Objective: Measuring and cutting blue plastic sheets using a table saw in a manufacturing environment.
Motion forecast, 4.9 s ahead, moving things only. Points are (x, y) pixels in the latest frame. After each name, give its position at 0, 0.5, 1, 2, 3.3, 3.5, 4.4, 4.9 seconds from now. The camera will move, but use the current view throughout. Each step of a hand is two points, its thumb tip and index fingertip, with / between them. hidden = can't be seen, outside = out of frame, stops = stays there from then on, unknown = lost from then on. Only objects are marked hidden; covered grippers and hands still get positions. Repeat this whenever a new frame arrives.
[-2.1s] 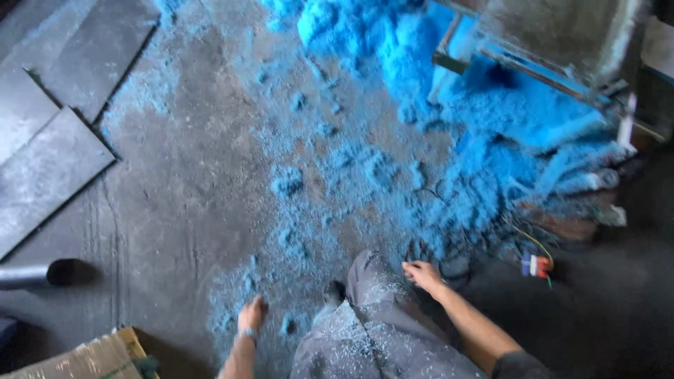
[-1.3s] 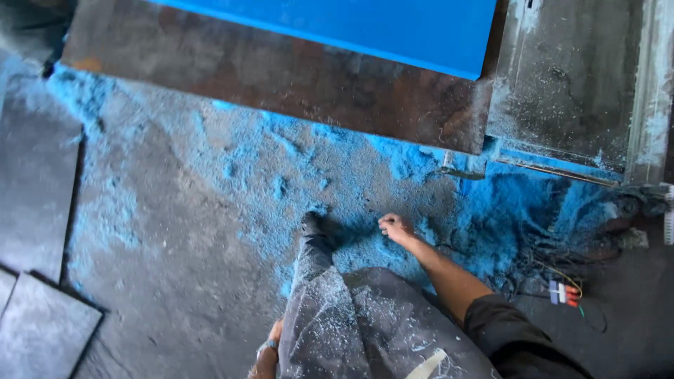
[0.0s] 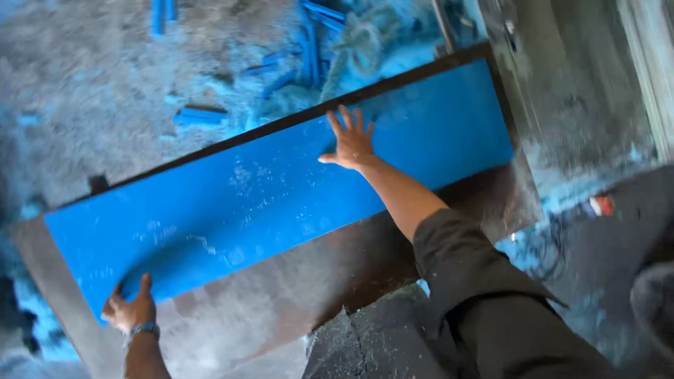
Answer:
blue plastic sheet: (290, 189) (313, 173) (355, 159) (437, 106) (445, 88) (444, 90) (446, 81) (434, 46)
right hand: (321, 162)/(330, 113) (354, 160)/(371, 108) (390, 144)/(413, 104) (535, 113)/(577, 112) (563, 112)/(575, 126) (564, 111)/(574, 125) (565, 103)/(586, 107) (535, 104)/(543, 60)

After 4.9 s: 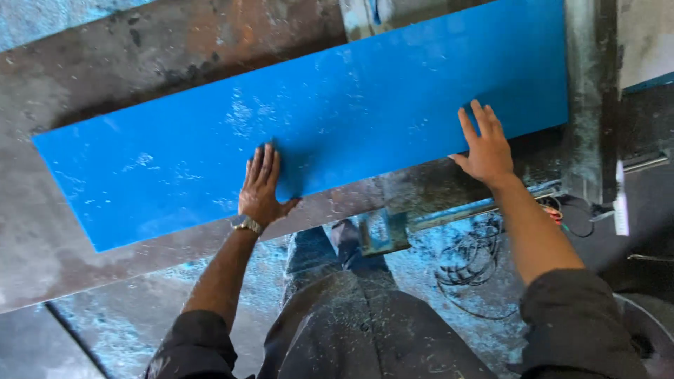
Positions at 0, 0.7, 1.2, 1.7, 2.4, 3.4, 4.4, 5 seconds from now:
blue plastic sheet: (311, 121) (320, 125) (326, 118) (320, 114) (322, 108) (318, 101) (325, 79) (320, 75)
rusty sliding saw table: (168, 121) (168, 121) (182, 126) (192, 115) (184, 120) (189, 106) (187, 87) (181, 90)
left hand: (299, 203)/(274, 153) (307, 205)/(279, 149) (309, 201)/(282, 142) (309, 200)/(281, 142) (306, 196)/(276, 136) (303, 186)/(275, 127) (303, 172)/(273, 106) (300, 169)/(269, 100)
right hand: (453, 158)/(462, 112) (464, 156)/(481, 99) (468, 151)/(485, 96) (470, 147)/(485, 89) (470, 142)/(484, 86) (472, 132)/(489, 75) (480, 115)/(497, 50) (478, 109)/(498, 42)

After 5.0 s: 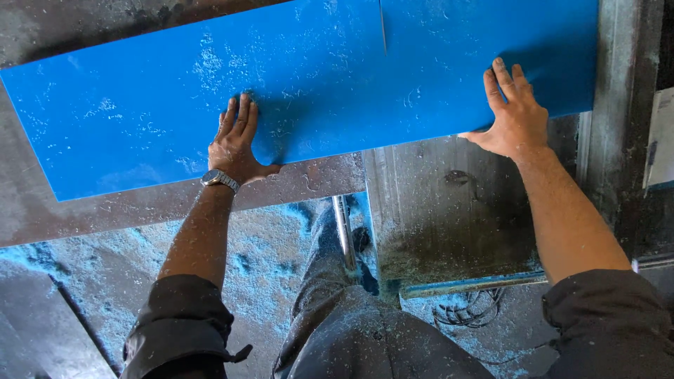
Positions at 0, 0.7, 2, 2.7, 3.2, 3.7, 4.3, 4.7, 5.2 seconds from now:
blue plastic sheet: (305, 84) (308, 84) (214, 84) (172, 59) (157, 55) (124, 99) (134, 174) (168, 233) (296, 255)
rusty sliding saw table: (174, 84) (182, 93) (190, 93) (190, 135) stops
blue plastic offcut: hidden hidden (475, 58) hidden hidden hidden hidden hidden (65, 258)
left hand: (278, 176)/(252, 103) (276, 174)/(249, 99) (269, 147)/(244, 72) (226, 53)/(200, 13) (249, 8)/outside (141, 156)/(158, 147) (154, 227)/(170, 211) (192, 281)/(190, 290) (232, 311)/(250, 310)
right hand: (466, 136)/(489, 71) (467, 131)/(489, 64) (468, 106)/(489, 33) (488, 167)/(503, 147) (327, 226)/(333, 211) (300, 171)/(302, 170) (304, 241)/(302, 238) (332, 293)/(324, 292) (465, 295)/(453, 295)

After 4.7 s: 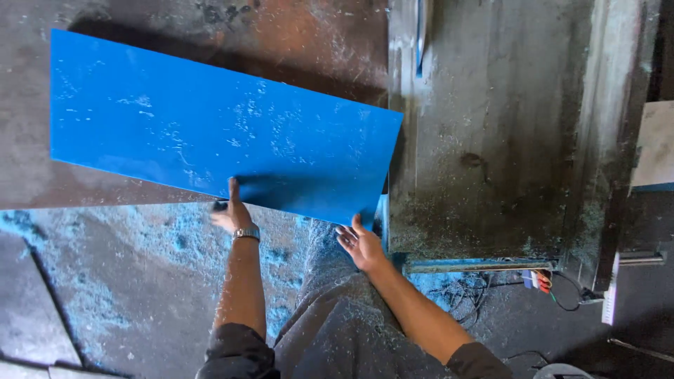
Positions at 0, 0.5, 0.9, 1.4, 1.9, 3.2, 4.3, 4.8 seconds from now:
blue plastic sheet: (221, 126) (336, 167) (436, 142) (437, 121) (440, 99) (429, 108) (443, 82) (449, 76)
left hand: (231, 180)/(223, 195) (267, 210)/(279, 220) (385, 196)/(382, 196) (302, 148)/(272, 144) (304, 119)/(269, 121) (272, 106)/(264, 119) (332, 123)/(295, 100) (357, 142)/(347, 92)
right hand: (359, 217)/(349, 221) (488, 225)/(474, 228) (598, 182)/(579, 187) (565, 156)/(598, 156) (550, 122)/(595, 128) (550, 175)/(541, 185) (519, 144)/(543, 141) (504, 143)/(527, 100)

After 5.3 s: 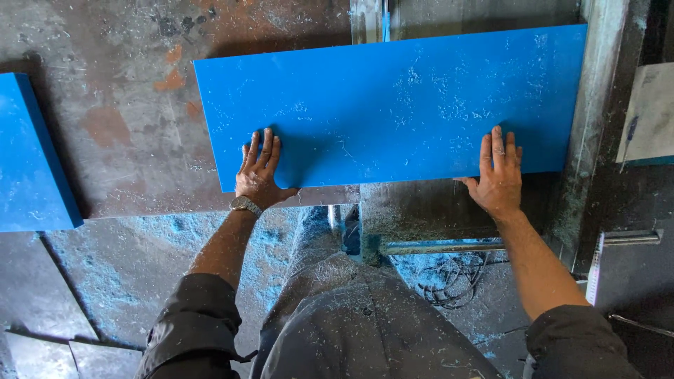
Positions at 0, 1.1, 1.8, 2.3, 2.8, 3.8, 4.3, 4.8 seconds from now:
blue plastic sheet: (390, 111) (393, 102) (392, 105) (391, 101) (397, 99) (395, 90) (396, 86) (395, 79)
rusty sliding saw table: (174, 95) (175, 84) (188, 89) (182, 93) (180, 97) (181, 90) (179, 91) (175, 90)
left hand: (297, 192)/(276, 138) (295, 185)/(275, 129) (294, 187)/(275, 131) (294, 184)/(273, 130) (293, 183)/(273, 126) (295, 173)/(274, 114) (295, 172)/(274, 111) (297, 169)/(272, 108)
right hand: (456, 178)/(487, 137) (459, 175)/(490, 132) (457, 175)/(492, 132) (459, 172)/(490, 129) (458, 170)/(493, 127) (464, 163)/(498, 116) (464, 158)/(499, 111) (464, 152)/(500, 103)

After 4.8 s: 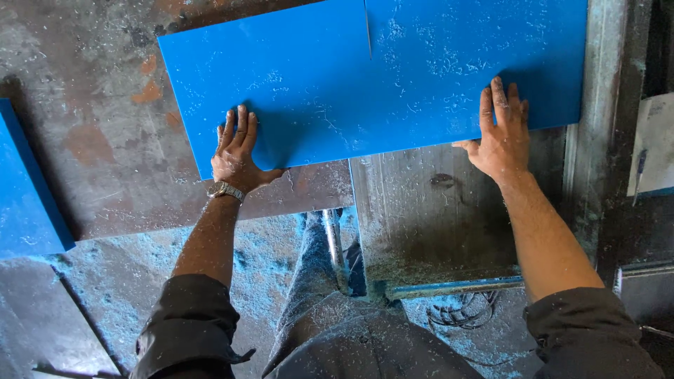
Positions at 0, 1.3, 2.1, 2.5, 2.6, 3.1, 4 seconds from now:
blue plastic sheet: (376, 74) (366, 61) (372, 49) (374, 47) (374, 46) (257, 30) (231, 97)
rusty sliding saw table: (163, 100) (185, 86) (159, 93) (157, 92) (159, 92) (164, 78) (154, 65)
left hand: (284, 173)/(252, 114) (277, 164)/(242, 100) (276, 151)/(238, 85) (275, 147)/(239, 77) (275, 145)/(239, 74) (262, 113)/(226, 37) (198, 171)/(176, 175)
right hand: (456, 143)/(489, 90) (453, 128)/(486, 70) (461, 111)/(498, 47) (461, 106)/(501, 46) (461, 103)/(500, 42) (460, 54)/outside (452, 200)/(478, 183)

